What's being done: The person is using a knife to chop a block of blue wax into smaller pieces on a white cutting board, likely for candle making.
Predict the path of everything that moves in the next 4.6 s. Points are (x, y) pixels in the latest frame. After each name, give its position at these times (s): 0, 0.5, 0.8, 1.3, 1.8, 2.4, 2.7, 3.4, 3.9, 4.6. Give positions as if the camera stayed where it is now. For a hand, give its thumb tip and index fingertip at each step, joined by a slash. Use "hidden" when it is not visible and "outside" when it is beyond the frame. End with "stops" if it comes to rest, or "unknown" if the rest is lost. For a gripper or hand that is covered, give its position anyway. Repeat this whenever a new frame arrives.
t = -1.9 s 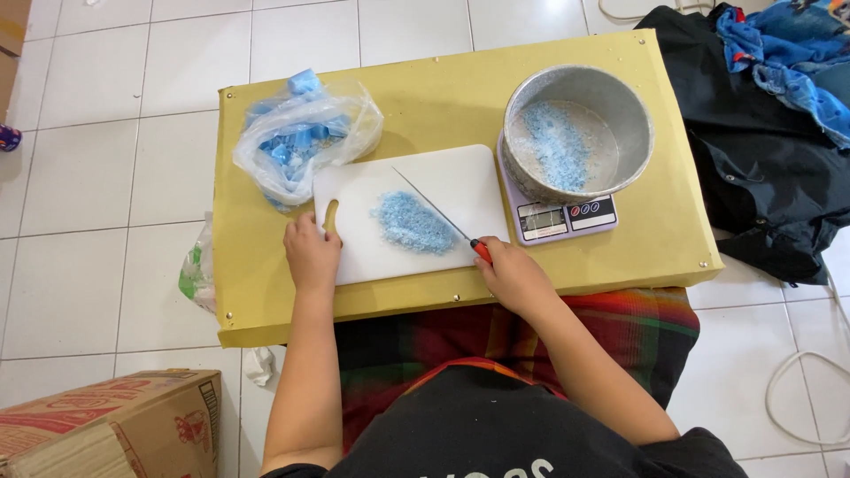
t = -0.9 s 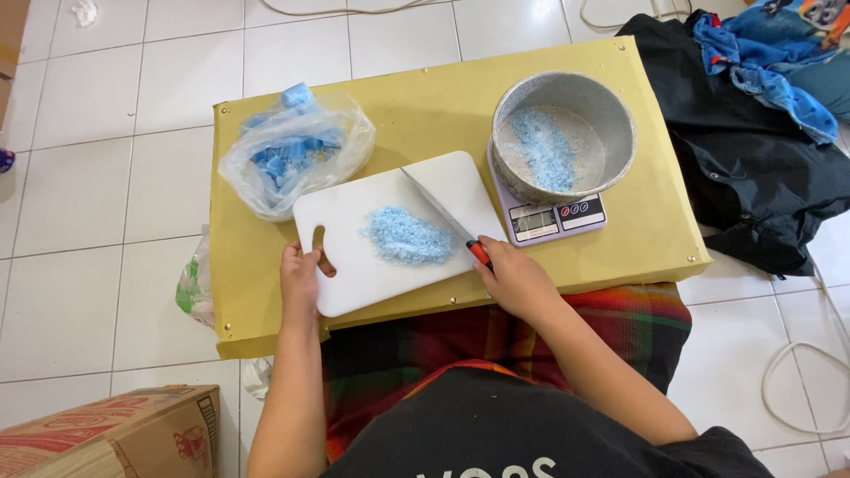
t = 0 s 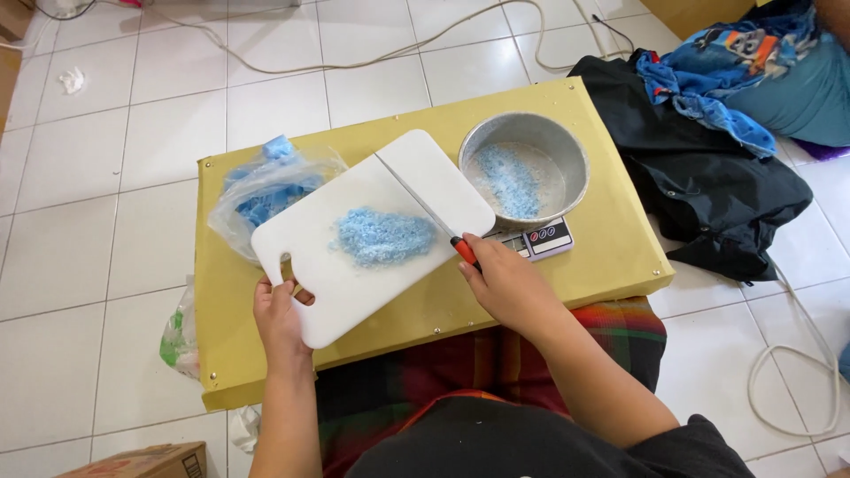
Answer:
white cutting board: (373, 238) (401, 211) (426, 198) (432, 193) (431, 194) (430, 193) (425, 193) (429, 195) (423, 196) (416, 191)
knife with red and black handle: (438, 223) (474, 195) (485, 187) (432, 222) (462, 206) (448, 225) (482, 205) (443, 213) (491, 194) (472, 213)
pile of blue wax shavings: (382, 235) (417, 208) (443, 193) (457, 187) (472, 182) (471, 176) (476, 173) (495, 167) (506, 166) (495, 159)
left hand: (290, 284)/(280, 274) (317, 250)/(311, 234) (349, 237)/(342, 220) (362, 231)/(353, 214) (363, 234)/(353, 216) (359, 232)/(348, 214) (356, 230)/(346, 212) (357, 231)/(348, 213) (354, 236)/(344, 216) (349, 232)/(339, 213)
right hand: (464, 266)/(467, 238) (493, 238)/(497, 214) (501, 231)/(504, 207) (466, 256)/(460, 235) (491, 236)/(487, 220) (489, 258)/(479, 239) (514, 233)/(503, 216) (477, 247)/(464, 229) (507, 226)/(504, 213) (508, 252)/(499, 222)

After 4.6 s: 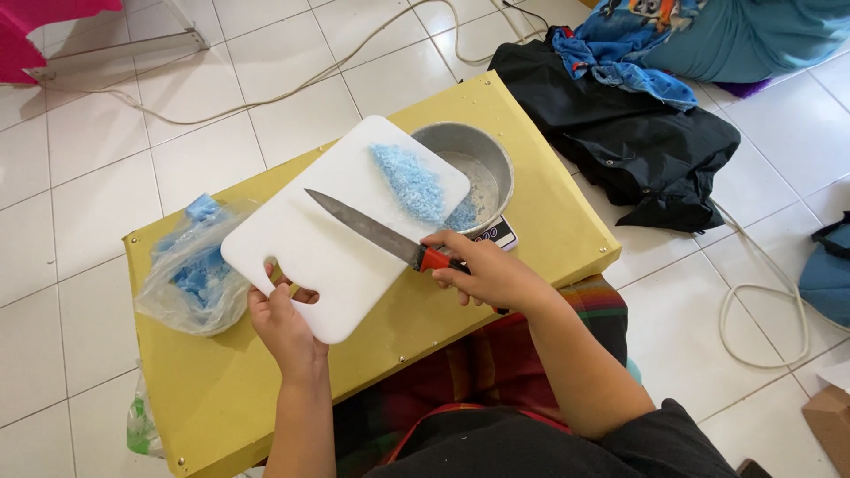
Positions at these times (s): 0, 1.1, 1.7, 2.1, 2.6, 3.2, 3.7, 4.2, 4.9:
white cutting board: (345, 227) (336, 236) (339, 233) (334, 237) (338, 243) (342, 246) (329, 253) (313, 251) (305, 245)
knife with red and black handle: (397, 244) (427, 212) (436, 226) (438, 217) (452, 204) (392, 229) (445, 198) (437, 203) (447, 204)
pile of blue wax shavings: (410, 182) (416, 177) (411, 182) (409, 183) (417, 177) (424, 181) (459, 181) stops
left hand: (283, 287)/(269, 270) (268, 292)/(255, 274) (265, 284)/(253, 267) (258, 286)/(246, 266) (259, 293)/(248, 270) (264, 295)/(252, 273) (255, 306)/(243, 284) (239, 307)/(227, 287) (232, 308)/(219, 287)
right hand: (440, 277)/(428, 246) (461, 243)/(449, 217) (482, 238)/(463, 216) (483, 228)/(462, 206) (495, 220)/(478, 196) (426, 264)/(414, 226) (472, 235)/(471, 208) (470, 239)/(464, 207) (487, 241)/(472, 206)

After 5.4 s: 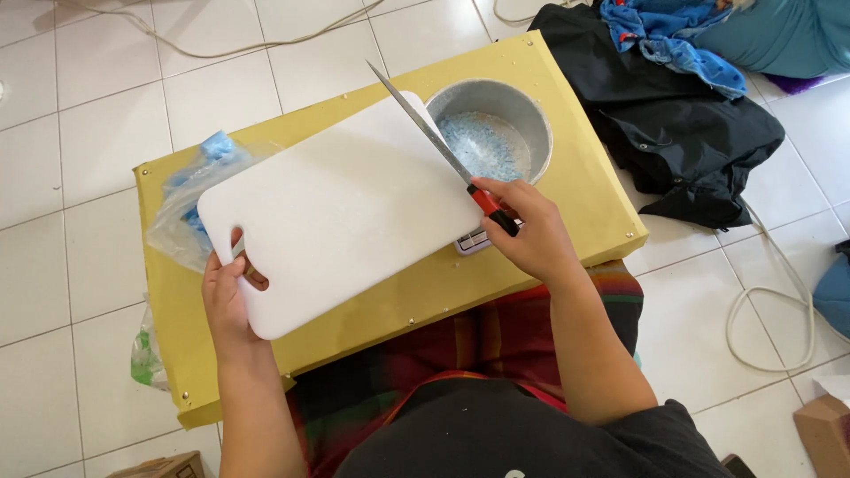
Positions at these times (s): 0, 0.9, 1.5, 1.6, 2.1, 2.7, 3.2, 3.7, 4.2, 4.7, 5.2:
white cutting board: (343, 215) (343, 272) (357, 275) (353, 273) (345, 258) stops
knife with red and black handle: (452, 159) (407, 238) (412, 237) (410, 242) (387, 247) (375, 255) (375, 255) (375, 255) (375, 255) (373, 253) (383, 241)
left hand: (243, 264)/(236, 239) (264, 304)/(261, 280) (280, 314)/(277, 296) (272, 310)/(271, 294) (262, 293)/(247, 267) (309, 276)/(304, 253) (448, 272)/(444, 263) (450, 262)/(452, 263) (433, 252)/(437, 244) (299, 280)/(275, 263) (296, 280)/(283, 264)
right hand: (486, 222)/(475, 180) (448, 280)/(426, 253) (453, 278)/(432, 253) (450, 281)/(428, 255) (426, 289)/(405, 264) (456, 240)/(445, 227) (456, 239)/(451, 235) (488, 160)/(476, 154) (453, 225)/(443, 224) (401, 289)/(387, 264) (411, 274)/(399, 251)

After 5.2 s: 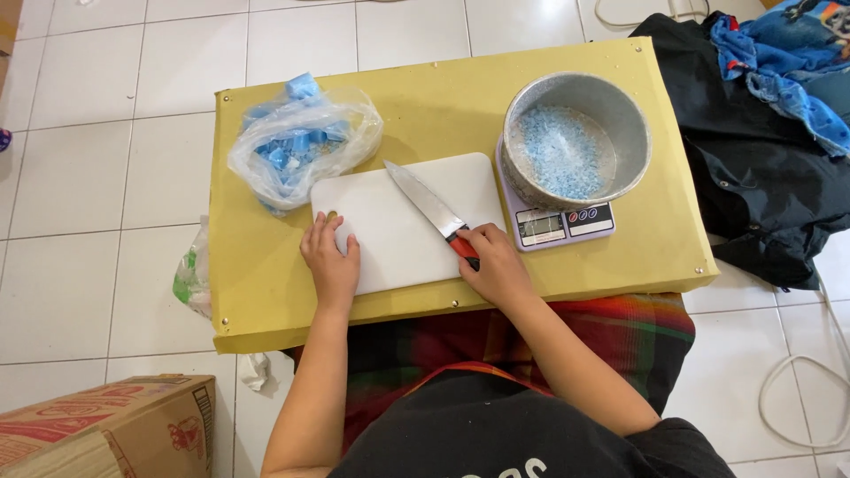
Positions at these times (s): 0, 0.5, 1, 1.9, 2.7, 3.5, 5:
knife with red and black handle: (445, 220) (415, 191) hidden hidden (438, 205) stops
small blue wax block: hidden hidden hidden hidden (360, 189) (380, 225) (380, 225)
left hand: (350, 238)/(341, 220) (344, 223)/(336, 200) (312, 185)/(318, 174) (302, 182)/(275, 153) (334, 249)/(338, 230) (286, 166)/(291, 154) (348, 227)/(341, 204)
right hand: (465, 259)/(459, 234) (410, 236)/(404, 220) (346, 169)/(329, 157) (351, 152)/(340, 130) (364, 209)/(353, 176) (334, 187)/(320, 180) (383, 204)/(375, 185)

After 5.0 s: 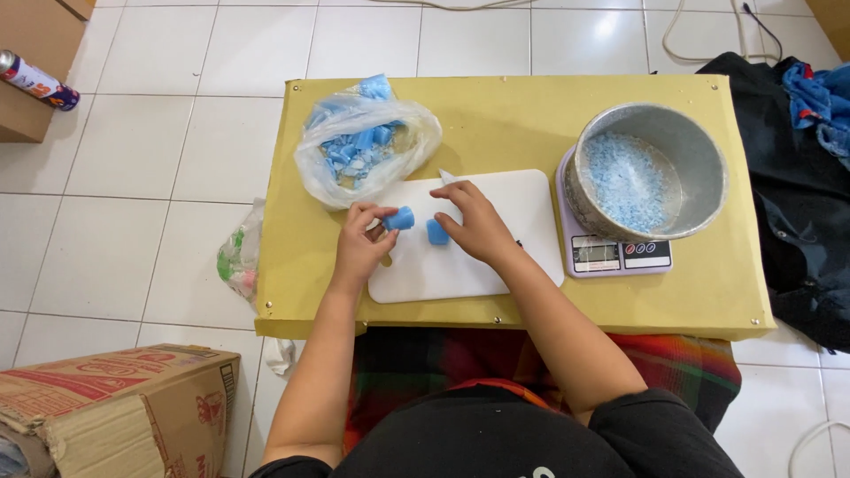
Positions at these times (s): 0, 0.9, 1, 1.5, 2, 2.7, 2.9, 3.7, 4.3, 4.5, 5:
knife with red and black handle: (452, 181) (496, 238) (497, 240) (495, 248) (482, 256) (480, 258) (480, 258) (478, 253) (477, 251) (477, 253) (478, 258)
small blue wax block: (437, 232) (442, 236) (447, 242) stops
small blue wax block: (400, 219) (431, 247) (434, 250) (449, 264) (441, 265) stops
left hand: (399, 233)/(395, 209) (431, 246)/(445, 231) (445, 250)/(443, 233) (436, 261)/(427, 242) (441, 258)/(436, 239) (424, 231)/(434, 214) (424, 224)/(430, 212) (424, 221)/(427, 212) stops
right hand: (439, 216)/(433, 195) (513, 276)/(514, 247) (511, 275)/(516, 248) (513, 283)/(505, 257) (506, 290)/(497, 267) (501, 292)/(502, 267) (500, 291)/(503, 272) (505, 282)/(510, 283) (499, 278)/(506, 279) (497, 281)/(503, 282) (501, 290)/(504, 288)

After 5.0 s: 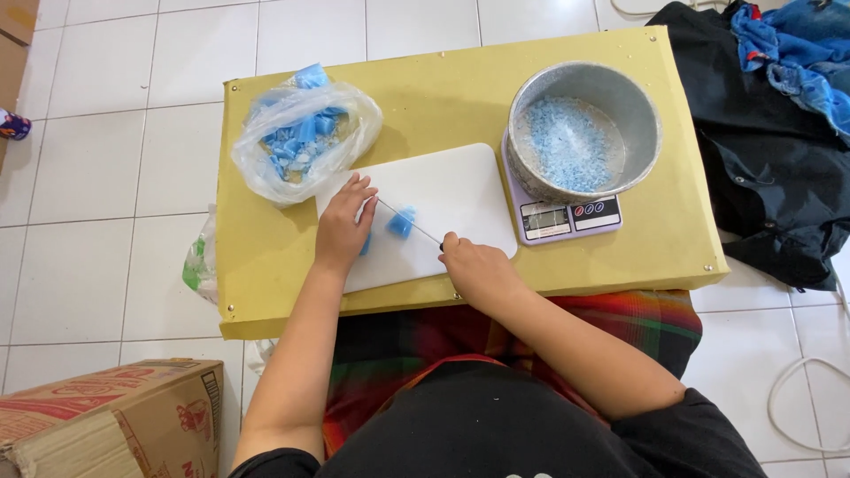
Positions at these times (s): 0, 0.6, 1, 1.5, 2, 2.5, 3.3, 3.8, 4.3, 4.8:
left hand: (376, 200)/(377, 190) (379, 200)/(379, 193) (378, 200)/(375, 194) (374, 204)/(372, 196) (375, 200)/(373, 191) (374, 202)/(372, 195) (373, 205)/(369, 195) (403, 240)/(395, 223) (399, 232)/(391, 217) (378, 210)/(381, 195)
right hand: (454, 264)/(457, 262) (459, 256)/(458, 250) (456, 250)/(455, 246) (450, 257)/(451, 255) (449, 263)/(449, 262) (449, 256)/(448, 253) (444, 258)/(444, 251) (443, 249)/(453, 250) (441, 256)/(448, 253) (449, 255)/(448, 251)

